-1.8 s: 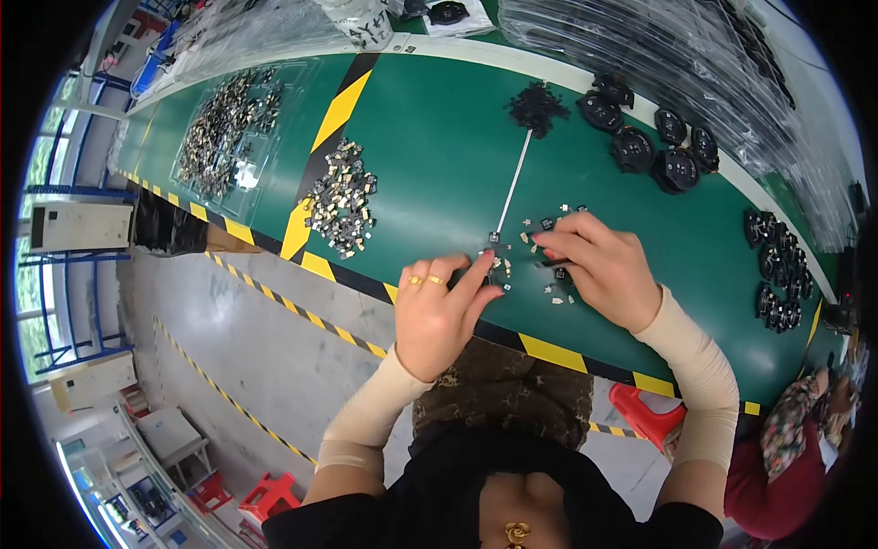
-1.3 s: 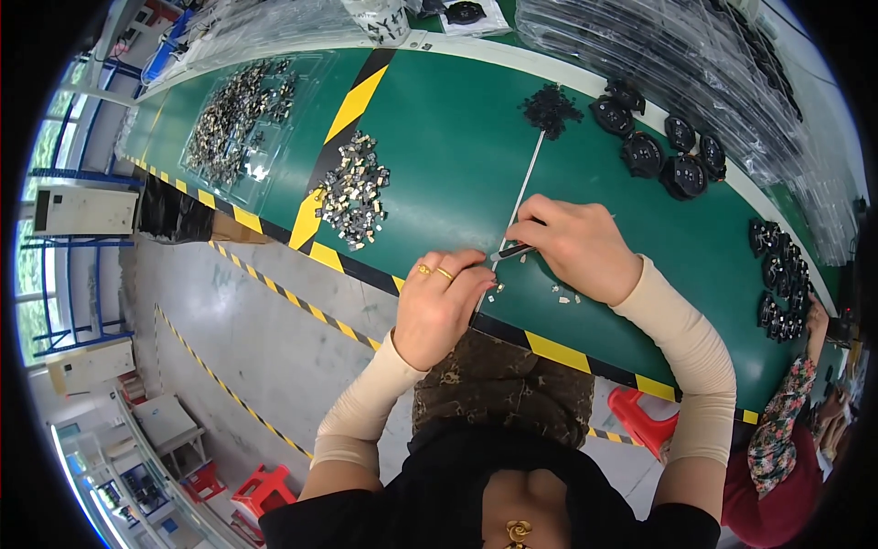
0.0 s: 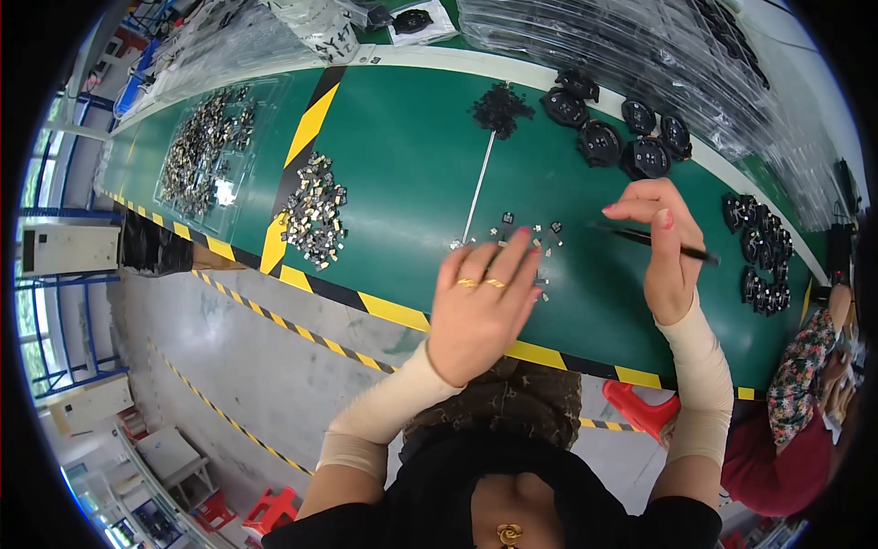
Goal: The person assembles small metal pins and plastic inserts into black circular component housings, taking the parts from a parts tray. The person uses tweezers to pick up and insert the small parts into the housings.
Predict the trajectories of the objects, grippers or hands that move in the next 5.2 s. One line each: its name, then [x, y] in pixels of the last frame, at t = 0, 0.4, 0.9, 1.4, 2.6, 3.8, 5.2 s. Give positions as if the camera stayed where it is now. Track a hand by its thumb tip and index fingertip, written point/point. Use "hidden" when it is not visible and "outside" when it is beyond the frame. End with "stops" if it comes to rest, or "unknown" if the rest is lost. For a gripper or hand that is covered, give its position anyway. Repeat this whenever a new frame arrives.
metal tweezers: [656, 242] [592, 165] [592, 164] [562, 271] [603, 188] [537, 256] [537, 252]
left hand: [528, 292]/[530, 252] [535, 301]/[539, 263] [531, 304]/[541, 270] [527, 304]/[537, 270] [513, 293]/[527, 261] [501, 290]/[514, 258] [498, 290]/[514, 258]
right hand: [641, 208]/[611, 208] [576, 165]/[567, 143] [580, 166]/[565, 146] [593, 309]/[579, 291] [597, 190]/[582, 172] [564, 294]/[547, 279] [569, 290]/[556, 271]

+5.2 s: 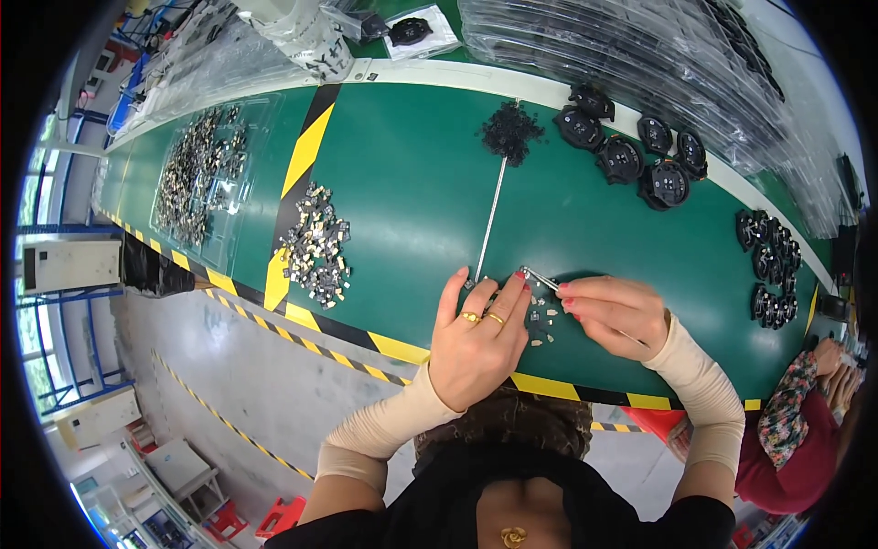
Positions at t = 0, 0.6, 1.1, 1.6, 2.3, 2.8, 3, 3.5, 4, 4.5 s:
metal tweezers: [549, 283] [615, 202] [606, 185] [562, 329] [596, 339] [604, 334] [601, 333] [598, 335] [564, 320] [560, 320]
left hand: [509, 321]/[526, 289] [500, 314]/[519, 281] [499, 322]/[518, 298] [526, 351]/[538, 334] [525, 345]/[537, 330] stops
right hand: [581, 319]/[569, 303] [608, 199]/[591, 180] [593, 181]/[578, 162] [592, 361]/[581, 356] [593, 348]/[581, 340] [593, 338]/[582, 327] [593, 339]/[581, 330] [588, 340]/[573, 332] [552, 328]/[537, 316] [593, 355]/[577, 345]

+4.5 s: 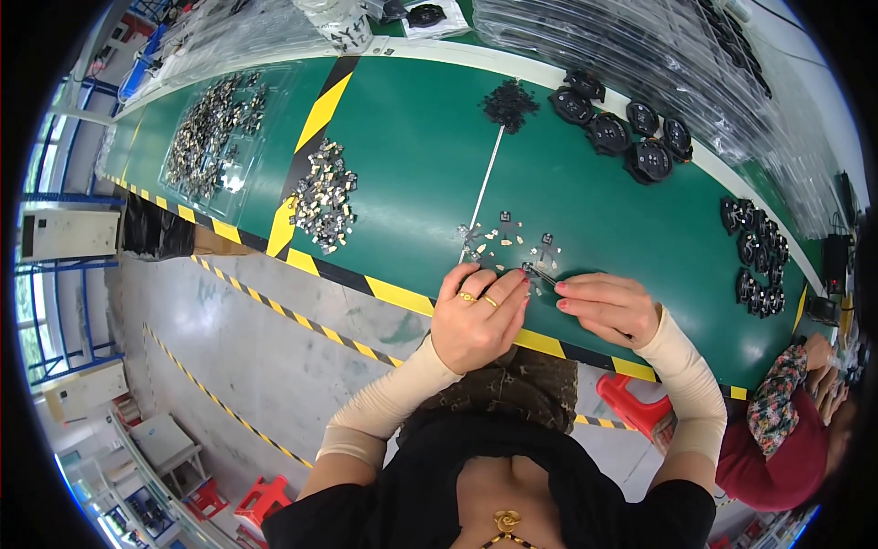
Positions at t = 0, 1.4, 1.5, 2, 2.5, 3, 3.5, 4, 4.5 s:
metal tweezers: [549, 279] [583, 158] [585, 157] [568, 194] [525, 276] [529, 276] [592, 166] [582, 160] [520, 246]
small black part with metal tabs: [469, 236] [469, 236] [469, 236] [469, 236] [469, 236] [469, 236] [474, 235] [484, 249] [486, 247]
left hand: [514, 300]/[525, 285] [491, 307]/[499, 284] [492, 307]/[500, 284] [492, 298]/[504, 279] [492, 298]/[505, 279] [490, 300]/[504, 281] [471, 278]/[483, 249] [474, 281]/[485, 261] [477, 276]/[486, 259]
right hand: [579, 317]/[564, 301] [572, 157]/[559, 139] [572, 156]/[560, 137] [578, 206]/[561, 190] [554, 313]/[539, 299] [561, 304]/[545, 295] [584, 162]/[570, 140] [572, 154]/[558, 134] [552, 284]/[533, 269]

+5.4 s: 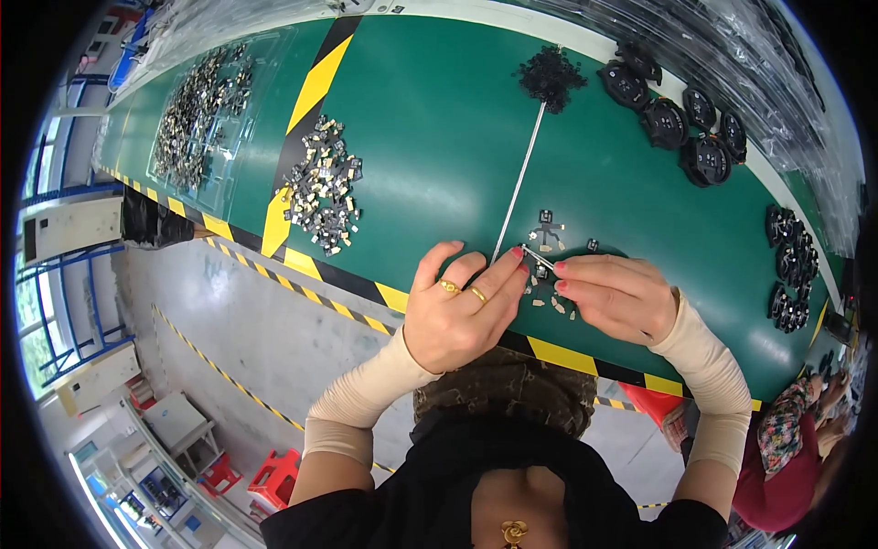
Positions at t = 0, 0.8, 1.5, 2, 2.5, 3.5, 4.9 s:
metal tweezers: [546, 264] [548, 263] [546, 260] [596, 286] [560, 279] stops
left hand: [504, 290]/[519, 271] [505, 288]/[521, 270] [506, 289]/[523, 268] [507, 281]/[520, 263] [504, 296]/[523, 283] [516, 303]/[536, 289] [512, 301]/[534, 286]
right hand: [576, 298]/[564, 282] [579, 301]/[569, 282] [578, 302]/[567, 284] [601, 299]/[589, 287] [596, 317]/[582, 301] [584, 324]/[575, 310] [590, 319]/[584, 305]

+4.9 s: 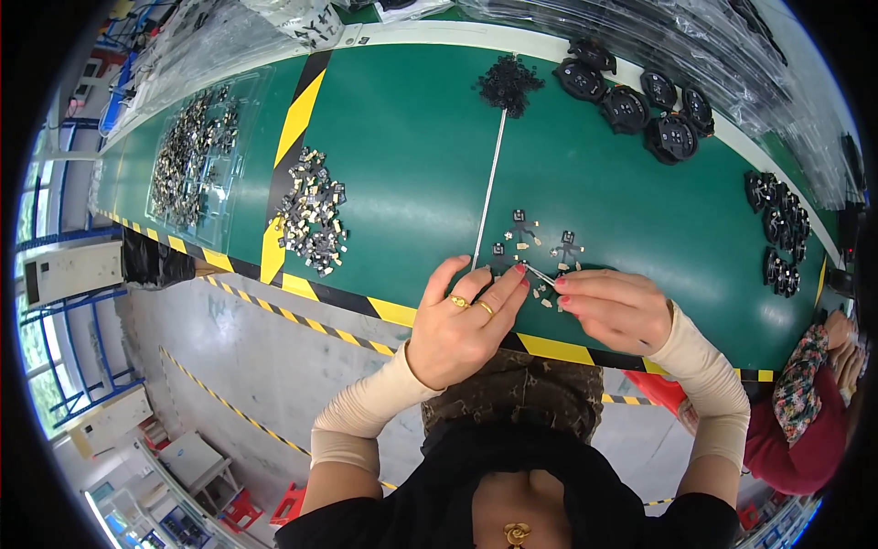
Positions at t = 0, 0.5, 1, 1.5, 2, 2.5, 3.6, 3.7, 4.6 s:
metal tweezers: [546, 279] [592, 283] [566, 281] [524, 260] [521, 260] [522, 259] [595, 300] stops
left hand: [502, 303]/[519, 284] [506, 299]/[522, 280] [485, 284]/[498, 261] [486, 286]/[499, 263] [485, 286]/[499, 267] [484, 289]/[501, 269] [509, 302]/[526, 281] stops
right hand: [579, 310]/[569, 296] [585, 288]/[571, 274] [566, 288]/[545, 277] [562, 299]/[544, 279] [557, 306]/[537, 284] [562, 297]/[544, 278] [592, 302]/[576, 291] [592, 301]/[573, 291] [582, 307]/[569, 290]

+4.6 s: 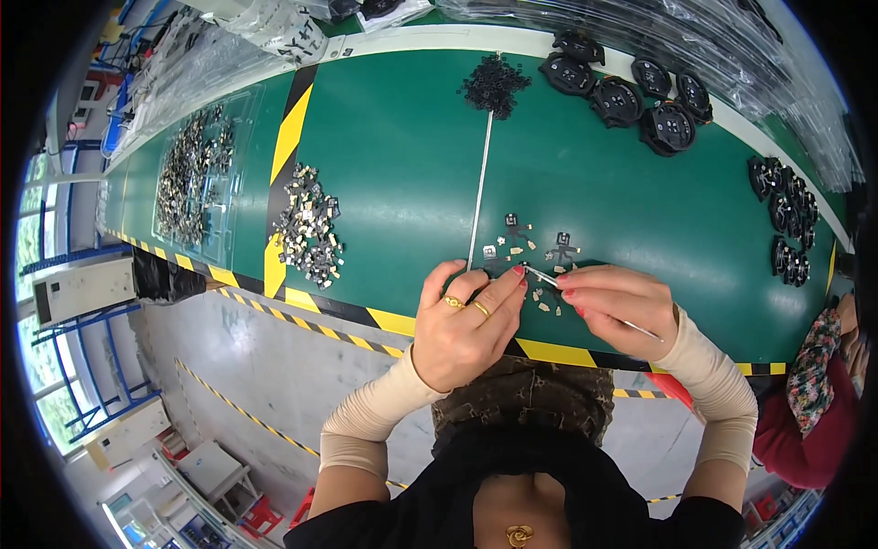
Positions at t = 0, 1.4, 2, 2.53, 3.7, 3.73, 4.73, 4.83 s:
metal tweezers: [590, 302] [593, 302] [589, 302] [548, 281] [657, 252] [660, 260] [695, 167] [685, 132]
black circular housing: [616, 102] [616, 102] [616, 102] [616, 102] [621, 139] [624, 150] [630, 184] [629, 173]
small black part with metal tabs: [562, 247] [562, 247] [562, 247] [562, 247] [562, 247] [562, 247] [636, 112] [628, 83]
left hand: [505, 305]/[521, 287] [508, 304]/[523, 288] [509, 305]/[524, 289] [506, 303]/[520, 287] [517, 324]/[539, 312] [524, 323]/[545, 309] [601, 245]/[628, 213] [622, 215]/[646, 183]
right hand: [582, 309]/[567, 294] [583, 309]/[571, 291] [584, 316]/[569, 299] [585, 316]/[567, 301] [655, 215]/[627, 177] [657, 224]/[634, 183] [687, 165]/[671, 143] [677, 122]/[660, 99]

